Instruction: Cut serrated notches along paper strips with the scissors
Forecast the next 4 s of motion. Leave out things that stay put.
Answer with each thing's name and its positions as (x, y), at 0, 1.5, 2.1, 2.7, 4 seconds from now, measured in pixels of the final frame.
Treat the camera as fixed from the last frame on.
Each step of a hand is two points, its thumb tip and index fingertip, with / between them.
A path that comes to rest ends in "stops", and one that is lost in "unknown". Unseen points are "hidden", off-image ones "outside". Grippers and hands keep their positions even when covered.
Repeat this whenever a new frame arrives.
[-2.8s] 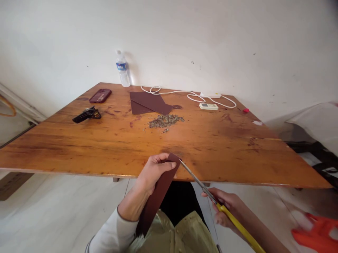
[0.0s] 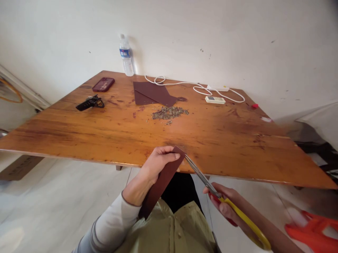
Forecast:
maroon sandpaper strip with printed olive back: (162, 182) (167, 183) stops
large scissors with red and yellow handles: (219, 196) (201, 197) (197, 190) (197, 189) (202, 190)
left hand: (183, 157)/(181, 158) (183, 152)/(179, 154) (183, 148)/(181, 149) stops
right hand: (210, 201)/(205, 195) (201, 201)/(187, 194) (192, 190)/(185, 186) (190, 189)/(186, 188) (193, 192)/(189, 187)

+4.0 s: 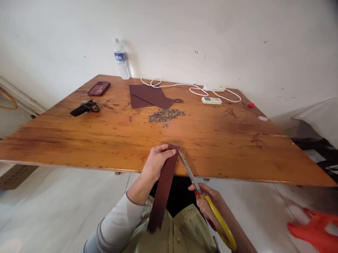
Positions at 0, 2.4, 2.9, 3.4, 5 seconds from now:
maroon sandpaper strip with printed olive back: (164, 187) (166, 189) (168, 186) (167, 187) (171, 184)

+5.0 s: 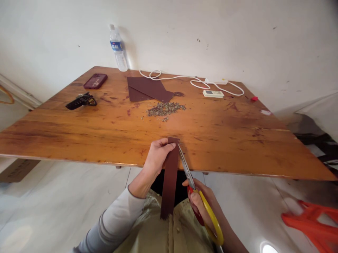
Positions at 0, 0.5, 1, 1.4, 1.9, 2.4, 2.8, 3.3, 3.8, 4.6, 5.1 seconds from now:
maroon sandpaper strip with printed olive back: (170, 178) (170, 180) (169, 175) (167, 172) (165, 174) (165, 174) (164, 174) (166, 174) (167, 173) (167, 169) (168, 170)
right hand: (190, 191)/(183, 188) (184, 189)/(184, 190) (188, 193)/(185, 188) (192, 190)/(184, 185) (194, 191)/(187, 186) (193, 189)/(187, 186) (192, 189)/(188, 189) (196, 189)/(184, 186) (188, 187)/(184, 190) (195, 188)/(183, 188) (188, 187)/(182, 186)

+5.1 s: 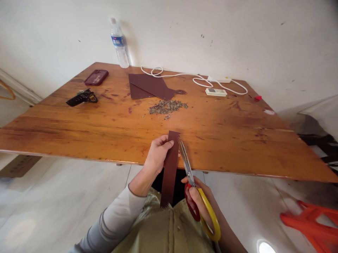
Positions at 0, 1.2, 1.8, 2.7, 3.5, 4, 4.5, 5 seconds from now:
maroon sandpaper strip with printed olive back: (170, 169) (166, 175) (154, 165) (163, 152) (148, 167) (172, 185) (176, 181) (168, 164)
large scissors with red and yellow handles: (193, 185) (198, 185) (217, 178) (203, 169) (195, 174) (191, 177) (200, 167) (199, 170)
left hand: (178, 142)/(175, 143) (176, 142)/(171, 144) (185, 159)/(190, 164) (175, 122)/(172, 125) (155, 136)/(151, 140) (175, 148)/(168, 152) (182, 139)/(174, 142) (192, 136)/(187, 134)
right hand: (189, 186)/(183, 185) (193, 185)/(188, 181) (214, 176)/(203, 174) (200, 166)/(189, 167) unknown

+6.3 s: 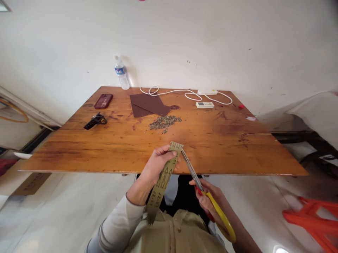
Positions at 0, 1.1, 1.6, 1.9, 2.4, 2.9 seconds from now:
maroon sandpaper strip with printed olive back: (162, 182) (156, 183) (155, 182) (155, 183) (157, 175) (157, 168)
large scissors with red and yellow handles: (202, 189) (222, 188) (222, 187) (221, 186) (219, 184) (207, 175)
left hand: (180, 154)/(178, 154) (176, 162)/(176, 162) (176, 161)/(176, 161) (176, 160)/(176, 161) (175, 158)/(175, 159) (172, 152)/(171, 155)
right hand: (195, 194)/(189, 184) (214, 197)/(204, 184) (214, 195)/(206, 183) (215, 196)/(204, 181) (211, 196)/(205, 183) (198, 187)/(204, 180)

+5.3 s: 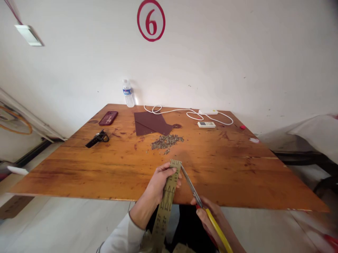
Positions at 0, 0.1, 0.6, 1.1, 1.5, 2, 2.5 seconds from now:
maroon sandpaper strip with printed olive back: (166, 202) (165, 204) (165, 209) (161, 208) stops

